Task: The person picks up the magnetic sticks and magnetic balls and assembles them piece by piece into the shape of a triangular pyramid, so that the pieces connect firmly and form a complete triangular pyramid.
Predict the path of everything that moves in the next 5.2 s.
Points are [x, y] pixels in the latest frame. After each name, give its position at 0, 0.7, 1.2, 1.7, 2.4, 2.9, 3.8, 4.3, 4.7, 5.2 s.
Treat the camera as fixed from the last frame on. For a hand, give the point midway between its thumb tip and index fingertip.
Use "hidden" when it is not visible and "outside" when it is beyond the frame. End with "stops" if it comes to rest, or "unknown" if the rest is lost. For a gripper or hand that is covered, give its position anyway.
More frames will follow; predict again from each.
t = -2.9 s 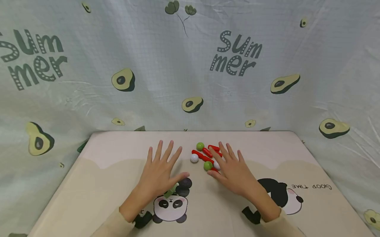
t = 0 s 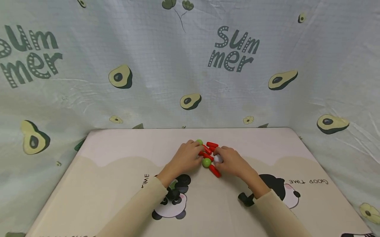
white magnetic ball: [218, 159] [217, 159] [219, 160] [219, 162] [219, 162] [220, 161] [221, 158] [220, 160] [218, 163] [213, 168]
white magnetic ball: hidden [194, 154] [195, 156] [196, 158] [187, 162] hidden hidden hidden [165, 173] [165, 173]
red magnetic stick: [197, 151] [197, 151] [197, 150] [198, 150] [200, 150] [199, 148] [193, 150] [185, 143] [186, 147] [183, 169]
left hand: [201, 154] [193, 152] [198, 149] [200, 152] [199, 154] [199, 152] [194, 153] [184, 144] [186, 148] [185, 168]
right hand: [213, 160] [212, 160] [215, 161] [214, 163] [215, 164] [215, 163] [216, 160] [215, 162] [212, 166] [207, 171]

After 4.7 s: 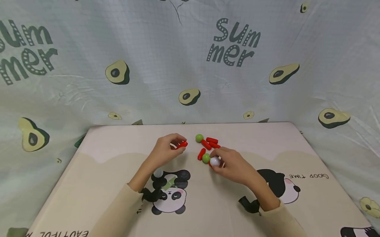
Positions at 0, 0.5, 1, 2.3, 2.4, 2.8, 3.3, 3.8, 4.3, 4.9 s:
white magnetic ball: [215, 162] [210, 167] [204, 172] [199, 176] [199, 176] [199, 177] [199, 180] stops
red magnetic stick: [182, 145] [178, 168] [180, 174] [185, 177] [185, 177] [186, 177] [186, 180] stops
left hand: [183, 145] [181, 166] [182, 173] [187, 178] [186, 178] [184, 178] [179, 176] [159, 158] [163, 169] [163, 168]
right hand: [209, 164] [204, 169] [199, 174] [195, 178] [195, 179] [195, 179] [195, 181] stops

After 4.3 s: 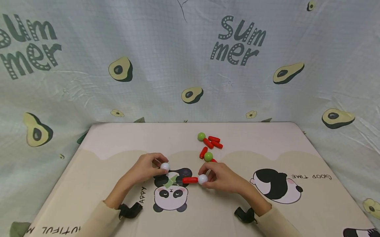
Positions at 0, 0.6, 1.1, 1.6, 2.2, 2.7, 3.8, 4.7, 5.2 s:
white magnetic ball: [165, 167] [166, 167] [170, 170] [174, 173] [178, 174] stops
left hand: [165, 167] [166, 166] [170, 168] [173, 173] [176, 174] stops
right hand: [198, 180] [198, 181] [199, 178] [200, 176] [200, 176] [200, 176] [200, 177] [201, 175] [212, 148]

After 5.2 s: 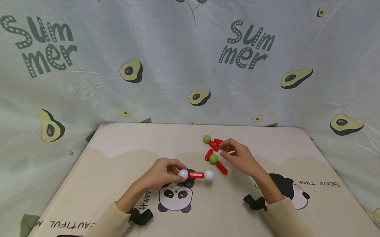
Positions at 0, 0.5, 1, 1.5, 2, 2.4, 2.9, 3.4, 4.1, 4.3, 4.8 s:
white magnetic ball: [209, 175] [209, 177] [208, 178] [206, 181] [206, 184] stops
white magnetic ball: [183, 174] [184, 175] [183, 177] [182, 178] [181, 181] stops
red magnetic stick: [197, 175] [196, 176] [196, 177] [194, 180] [193, 183] stops
red magnetic stick: [218, 142] [218, 142] [219, 142] [221, 141] [224, 140] [217, 157] [212, 172] [211, 176] stops
left hand: [183, 175] [183, 176] [183, 177] [182, 180] [180, 183] stops
right hand: [217, 150] [223, 138] [220, 142] [222, 142] [225, 141] [218, 157] [211, 170] [210, 173] [210, 170] [214, 166] [219, 162]

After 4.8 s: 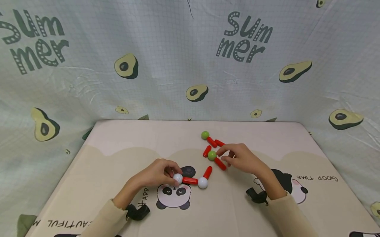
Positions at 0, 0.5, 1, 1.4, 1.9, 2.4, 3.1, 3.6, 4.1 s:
green magnetic ball: [205, 135] [205, 135] [205, 135] [205, 135] [204, 136] [206, 136] [208, 131] [210, 137] [215, 161]
right hand: [217, 158] [216, 152] [208, 137] [203, 135] [200, 135] [202, 135] [204, 131] [206, 138] [211, 163]

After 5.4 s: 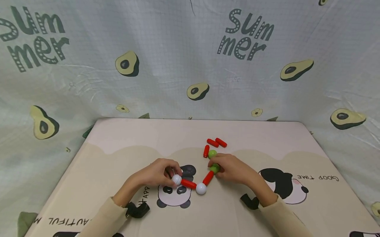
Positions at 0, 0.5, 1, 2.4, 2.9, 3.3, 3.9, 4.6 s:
right hand: [210, 172] [210, 169] [207, 174] [222, 135] [218, 138] [218, 141] stops

